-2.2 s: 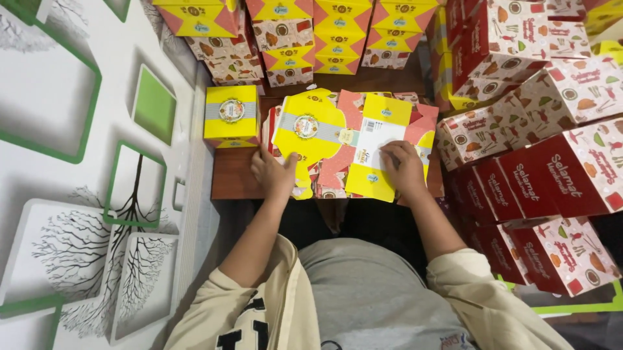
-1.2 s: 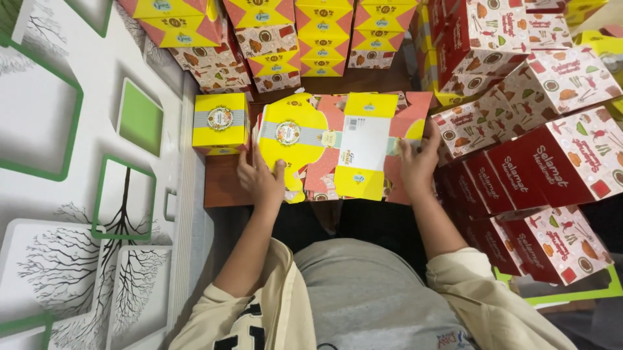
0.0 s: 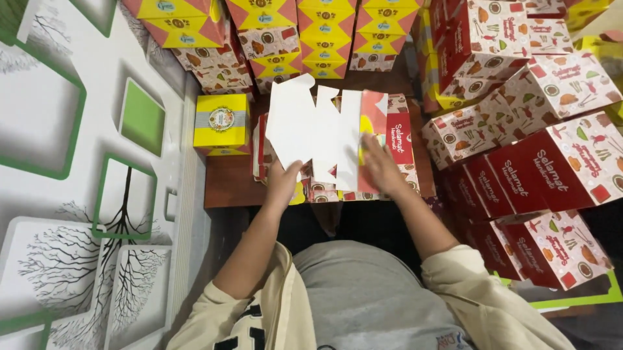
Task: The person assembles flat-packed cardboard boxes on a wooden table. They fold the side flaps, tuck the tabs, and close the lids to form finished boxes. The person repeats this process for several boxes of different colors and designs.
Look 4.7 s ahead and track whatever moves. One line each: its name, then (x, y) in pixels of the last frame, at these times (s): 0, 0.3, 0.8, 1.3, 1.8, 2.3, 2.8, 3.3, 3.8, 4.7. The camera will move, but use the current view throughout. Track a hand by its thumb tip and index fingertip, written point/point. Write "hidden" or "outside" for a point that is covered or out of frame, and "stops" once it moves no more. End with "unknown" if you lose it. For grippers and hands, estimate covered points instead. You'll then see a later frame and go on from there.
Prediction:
yellow and pink cardboard box: (329, 134) (336, 129) (347, 137) (343, 142) (337, 138) (320, 142) (319, 143) (320, 144) (323, 139) (316, 137)
left hand: (303, 162)/(295, 155) (326, 154)/(329, 171) (321, 161)/(313, 143) (319, 147)/(318, 132) (308, 144)/(302, 128) (245, 148)/(237, 134) (288, 162)/(284, 136) (328, 207)/(330, 167) (335, 179)/(341, 156) (324, 166)/(328, 151)
right hand: (362, 153)/(361, 135) (363, 156)/(368, 131) (354, 166)/(355, 146) (347, 173)/(346, 153) (358, 167)/(356, 147) (393, 163)/(388, 154) (386, 162)/(396, 163) (387, 161)/(395, 147) (384, 163)/(396, 156) (360, 158)/(360, 159)

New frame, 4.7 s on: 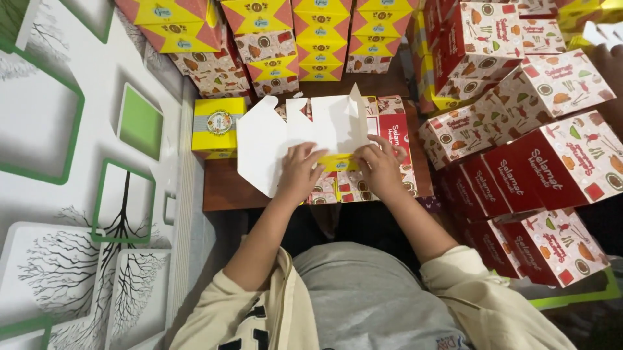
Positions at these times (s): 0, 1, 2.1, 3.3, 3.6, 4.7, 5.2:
yellow and pink cardboard box: (313, 138) (323, 133) (345, 141) (334, 133) (333, 126) (329, 130) (338, 125)
left hand: (322, 167)/(326, 152) (334, 160)/(337, 159) (302, 132)/(305, 119) (323, 183)/(331, 173) (313, 164)/(317, 163) (282, 175)/(296, 160) (324, 156)/(323, 155)
right hand: (358, 159)/(358, 159) (350, 158)/(356, 163) (382, 148)/(401, 136) (377, 164)/(369, 155) (369, 161)/(365, 160) (338, 152)/(340, 151) (343, 170)/(340, 153)

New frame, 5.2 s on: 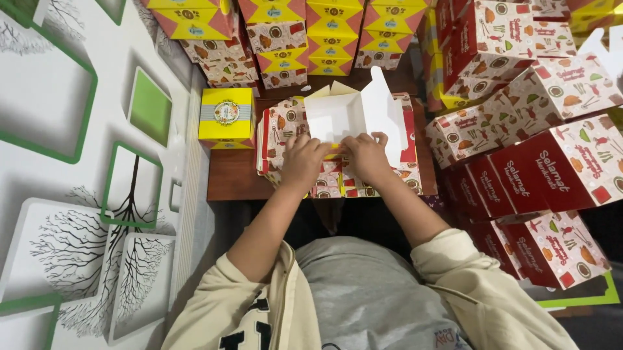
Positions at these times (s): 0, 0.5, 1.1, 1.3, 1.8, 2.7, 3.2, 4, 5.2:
yellow and pink cardboard box: (346, 122) (351, 128) (331, 144) (318, 140) (323, 125) (335, 125) stops
left hand: (331, 152)/(329, 151) (315, 144)/(313, 143) (320, 125)/(315, 117) (362, 153)/(343, 137) (339, 155)/(348, 145) (341, 152)/(354, 142) (339, 162)/(356, 138) (337, 146)/(341, 145) (330, 165)/(337, 159)
right hand: (348, 167)/(345, 150) (346, 162)/(338, 135) (373, 150)/(365, 143) (362, 158)/(352, 149) (379, 150)/(377, 146) (377, 141)/(382, 140) (380, 142)/(385, 139) (371, 146)/(371, 144) (378, 136)/(380, 120)

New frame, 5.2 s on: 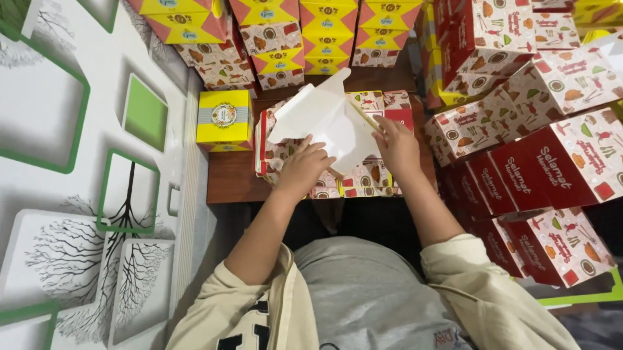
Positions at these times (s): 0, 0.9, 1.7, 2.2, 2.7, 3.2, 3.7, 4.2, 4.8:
yellow and pink cardboard box: (333, 124) (341, 140) (343, 142) (346, 141) (347, 139) (342, 142) (341, 143) (338, 135) (341, 136)
left hand: (325, 166)/(332, 161) (292, 143)/(300, 131) (313, 160)/(307, 131) (319, 167)/(312, 133) (322, 165)/(315, 133) (307, 161)/(312, 131) (320, 176)/(316, 150) (318, 163)/(319, 157) (317, 166)/(321, 163)
right hand: (373, 136)/(375, 119) (381, 131)/(402, 108) (373, 147)/(369, 125) (383, 135)/(372, 115) (385, 132)/(373, 112) (370, 166)/(366, 130) (365, 167)/(371, 156) (368, 156)/(372, 145) (371, 154)/(371, 152)

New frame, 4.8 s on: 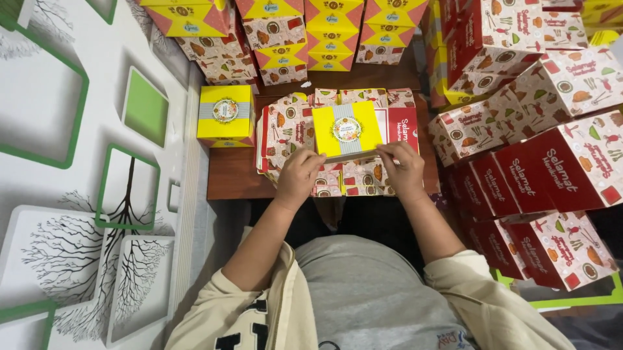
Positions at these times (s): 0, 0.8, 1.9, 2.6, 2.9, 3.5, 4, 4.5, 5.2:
yellow and pink cardboard box: (347, 131) (349, 136) (216, 103) stops
red and white food-print cardboard box: (340, 143) (340, 143) (340, 143) (344, 136) (345, 130) (347, 127) (358, 136) (333, 142) (356, 139)
left hand: (321, 162)/(325, 159) (334, 176)/(317, 116) (288, 140)/(257, 124) (313, 156)/(298, 132) (306, 151)/(290, 126) (298, 144)/(266, 116) (287, 137)/(268, 117) (288, 152)/(273, 133) (331, 141)/(318, 124)
right hand: (377, 150)/(377, 148) (382, 156)/(380, 154) (379, 153)/(382, 145) (401, 143)/(426, 122) (410, 132)/(415, 125) (434, 127)/(430, 124) (435, 131)/(437, 126) (377, 128)/(378, 143) (367, 161)/(362, 142)

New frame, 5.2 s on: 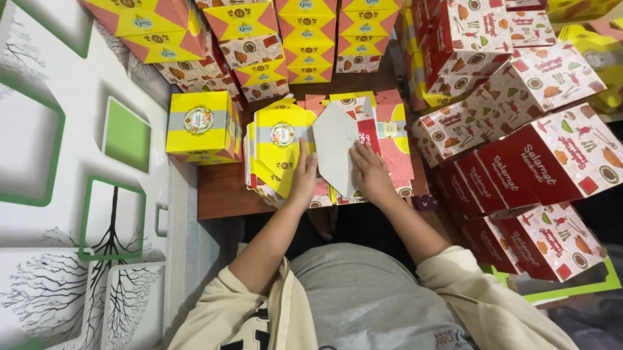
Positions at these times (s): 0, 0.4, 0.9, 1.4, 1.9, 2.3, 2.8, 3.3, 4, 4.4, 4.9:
red and white food-print cardboard box: (343, 148) (343, 144) (322, 136) (319, 141) (325, 143) (329, 146) (316, 135) (308, 135) (306, 134) (307, 135) (317, 133)
left hand: (318, 152)/(304, 136) (321, 163)/(308, 143) (269, 155)/(258, 138) (316, 190)/(323, 163) (334, 199)/(342, 174) (340, 201)/(346, 173) (320, 160)/(321, 155) (319, 162)/(320, 157) (326, 164)/(324, 154) (302, 194)/(306, 161) (326, 165)/(324, 165)
right hand: (356, 169)/(349, 150) (387, 196)/(404, 165) (429, 323)/(419, 316) unknown

